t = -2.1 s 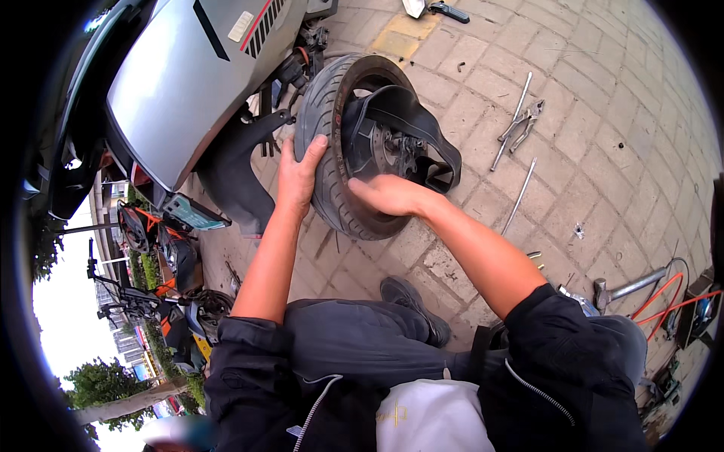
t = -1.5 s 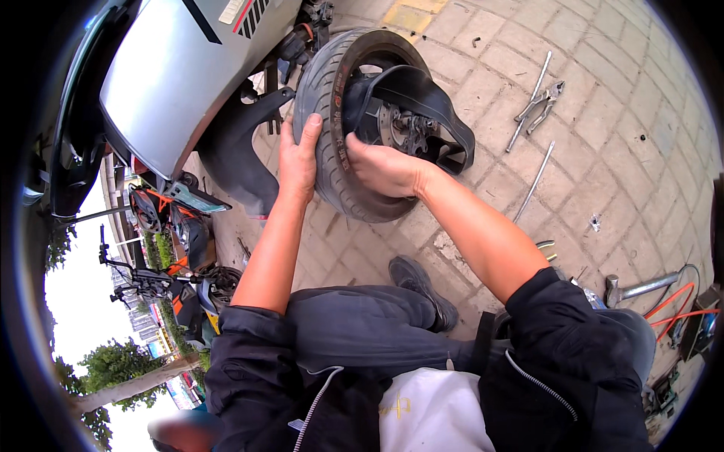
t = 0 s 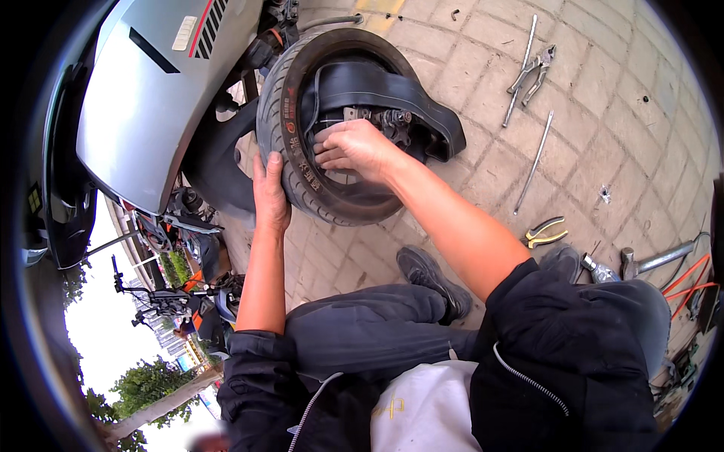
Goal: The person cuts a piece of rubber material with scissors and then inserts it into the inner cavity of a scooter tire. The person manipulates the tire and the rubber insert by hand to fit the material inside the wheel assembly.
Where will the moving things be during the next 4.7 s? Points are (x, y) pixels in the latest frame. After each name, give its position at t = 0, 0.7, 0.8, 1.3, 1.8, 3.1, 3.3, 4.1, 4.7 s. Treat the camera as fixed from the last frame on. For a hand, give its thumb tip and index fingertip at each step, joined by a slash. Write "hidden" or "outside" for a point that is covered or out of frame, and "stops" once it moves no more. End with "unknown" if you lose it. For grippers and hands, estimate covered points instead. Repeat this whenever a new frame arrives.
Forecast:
scooter wheel with black tire: (344, 127) (342, 128) (346, 124) (346, 124) (340, 125) (347, 132) (344, 129) (349, 157) (367, 114)
black rubber strip: (390, 90) (386, 93) (391, 87) (389, 84) (384, 83) (373, 103) stops
left hand: (273, 151)/(273, 141) (287, 152)/(276, 144) (284, 145)/(277, 139) (289, 130)/(278, 130) (289, 136)/(273, 131) (309, 177)/(269, 141) (305, 116)/(271, 109) (310, 190)/(268, 163) (322, 180)/(303, 148)
right hand: (326, 140)/(317, 141) (370, 187)/(368, 177) (387, 197)/(385, 189) (373, 170)/(379, 172) (350, 188)/(369, 192) (419, 70)/(410, 100) (450, 79)/(443, 99) (411, 63)/(398, 82) (308, 43)/(340, 32)

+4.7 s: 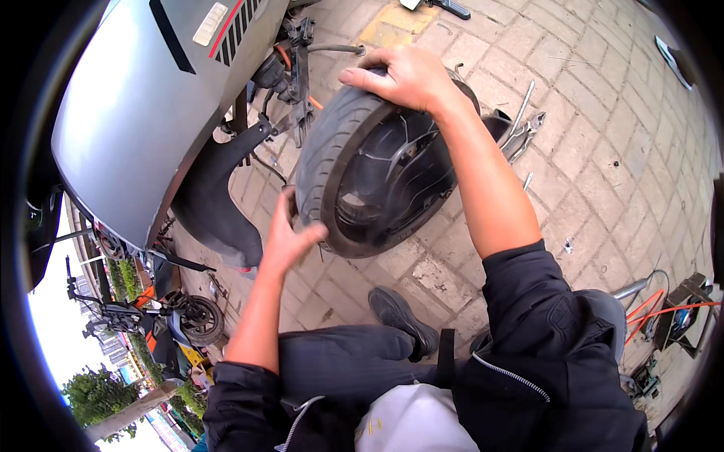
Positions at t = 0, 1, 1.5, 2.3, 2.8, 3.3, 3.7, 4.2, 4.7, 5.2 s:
scooter wheel with black tire: (379, 166) (391, 159) (394, 157) (393, 156) (394, 157) (396, 159) (394, 158) (387, 155) (388, 160) (392, 163)
black rubber strip: (494, 124) (433, 144) (435, 149) (428, 147) (432, 150) (447, 137) (444, 145) (429, 144) (432, 142) (438, 151)
left hand: (324, 227)/(298, 186) (329, 126)/(317, 128) (332, 130)/(316, 126) (325, 131)/(311, 128) (339, 137)/(315, 127) (343, 146)/(317, 132) (350, 154)/(315, 132) (331, 151)/(307, 124) (339, 160)/(310, 132) (353, 167)/(316, 131)
right hand: (343, 82)/(365, 73) (359, 198)/(352, 205) (379, 206)/(373, 209) (410, 204)/(412, 213) (393, 219)/(397, 217) (371, 172)/(366, 175) (363, 156)/(335, 178) (374, 155)/(372, 167) (370, 136)/(361, 147) (376, 133)/(355, 132)

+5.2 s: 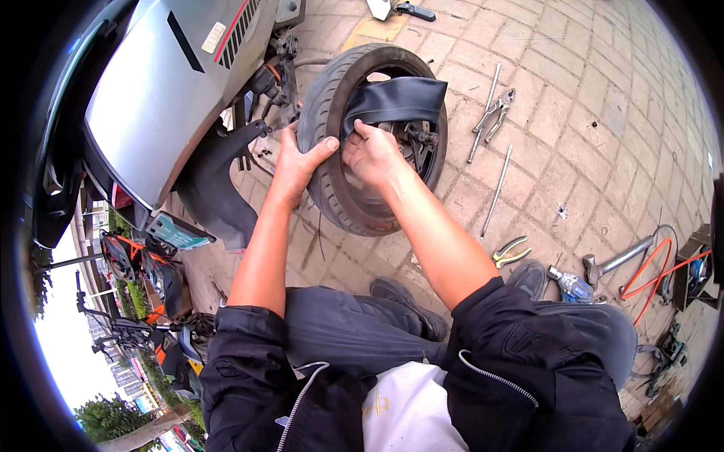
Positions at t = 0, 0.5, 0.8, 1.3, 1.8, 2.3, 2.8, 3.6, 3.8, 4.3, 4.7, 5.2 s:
scooter wheel with black tire: (372, 139) (372, 137) (374, 136) (367, 150) (373, 117) (375, 124) (376, 128) stops
black rubber strip: (394, 101) (383, 93) (372, 83) (372, 83) (372, 83) (378, 96) (355, 117) (329, 143) hidden hidden hidden hidden
left hand: (336, 141)/(305, 121) (331, 141)/(306, 120) (331, 155)/(305, 120) (318, 174)/(287, 158) (310, 139)/(291, 125) (306, 105)/(306, 124) (324, 108)/(312, 120) (300, 106)/(302, 128) (310, 105)/(308, 127) (302, 109)/(305, 129) stops
right hand: (358, 118)/(340, 121) (343, 122)/(334, 139) (460, 59)/(449, 72) (438, 88)/(423, 94) (388, 36)/(395, 35) (389, 137)/(406, 132) (361, 127)/(345, 131) (352, 153)/(349, 171) (347, 143)/(331, 161) (360, 180)/(352, 189) (349, 191)/(349, 198) (340, 162)/(337, 162)

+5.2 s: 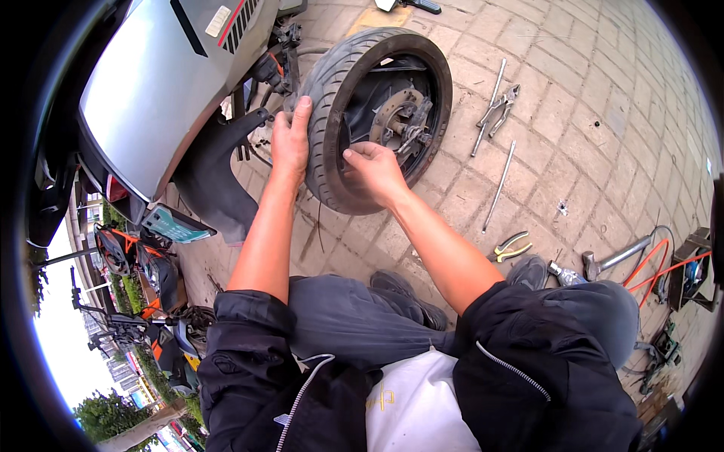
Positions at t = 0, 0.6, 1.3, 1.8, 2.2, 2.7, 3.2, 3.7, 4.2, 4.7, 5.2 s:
scooter wheel with black tire: (377, 120) (376, 120) (380, 116) (372, 124) (388, 123) (378, 132) (367, 132) (380, 130) (382, 132) (383, 134) (388, 130)
left hand: (303, 101)/(306, 119) (307, 103)/(306, 121) (336, 110)/(303, 100) (324, 102)/(292, 93) (357, 106)/(311, 84) (339, 130)/(296, 108) (323, 125)/(287, 111) (344, 118)/(302, 99) (351, 120)/(300, 97) (362, 133)/(311, 88) (354, 122)/(326, 71)
right hand: (344, 153)/(340, 152) (347, 129)/(336, 142) (332, 133)/(343, 144) (401, 75)/(395, 76) (399, 72)/(386, 68) (428, 66)/(379, 68) (395, 67)/(376, 90) (411, 64)/(377, 86) (428, 72)/(382, 89) (404, 89)/(384, 84) (413, 86)/(374, 86)

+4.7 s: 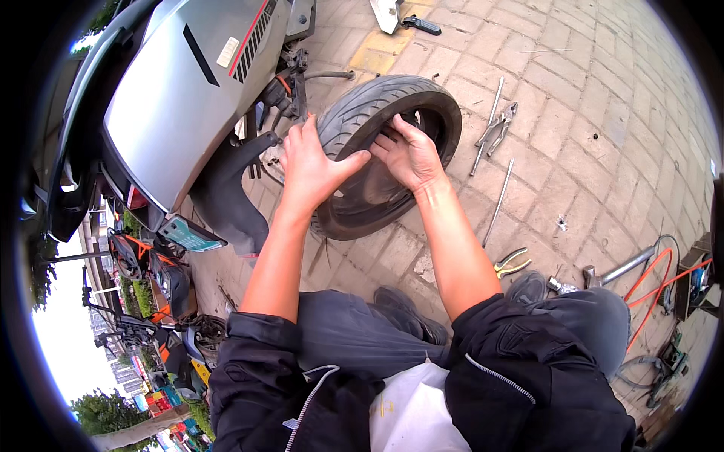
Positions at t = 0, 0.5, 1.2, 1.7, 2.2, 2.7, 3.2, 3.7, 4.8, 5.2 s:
left hand: (362, 156)/(315, 114) (355, 144)/(328, 97) (329, 105)/(314, 100) (342, 108)/(320, 100) (371, 126)/(321, 100) (351, 137)/(321, 97) (368, 131)/(340, 96) (362, 128)/(342, 91) (336, 122)/(323, 91) (340, 124)/(328, 97)
right hand: (400, 113)/(382, 109) (409, 110)/(374, 111) (347, 151)/(343, 151) (338, 156)/(333, 149) (350, 161)/(335, 149) (406, 111)/(396, 108) (421, 118)/(396, 106) (412, 110)/(389, 101) (386, 126)/(381, 113) (356, 160)/(370, 121)

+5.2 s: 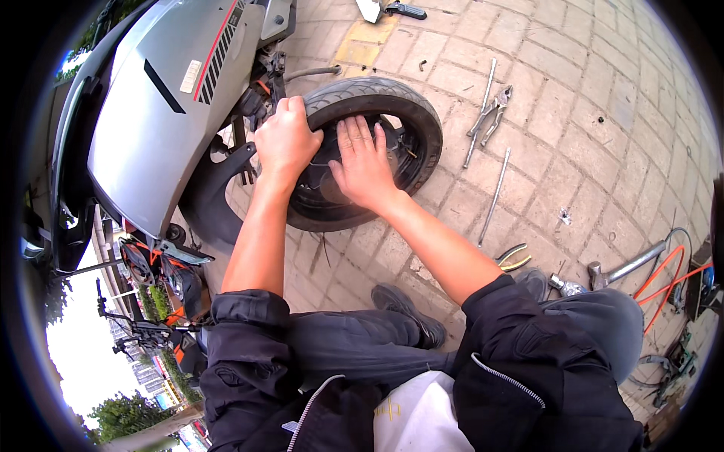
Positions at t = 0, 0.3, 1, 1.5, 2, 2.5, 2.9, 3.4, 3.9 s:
scooter wheel with black tire: (359, 155) (355, 156) (339, 154) (338, 151) (336, 150) (345, 148) (344, 147) stops
left hand: (312, 131)/(296, 105) (317, 129)/(302, 109) (299, 131)/(275, 109) (295, 124)/(275, 104) (294, 123)/(277, 102) (288, 132)/(269, 107) (284, 130)/(270, 107) (286, 139)/(264, 115) (286, 139)/(266, 115)
right hand: (333, 165)/(342, 124) (321, 149)/(332, 111) (319, 139)/(315, 111) (325, 129)/(319, 102) (317, 137)/(309, 113) (316, 133)/(299, 114) (306, 139)/(288, 117) (315, 138)/(292, 121) (311, 154)/(295, 126)

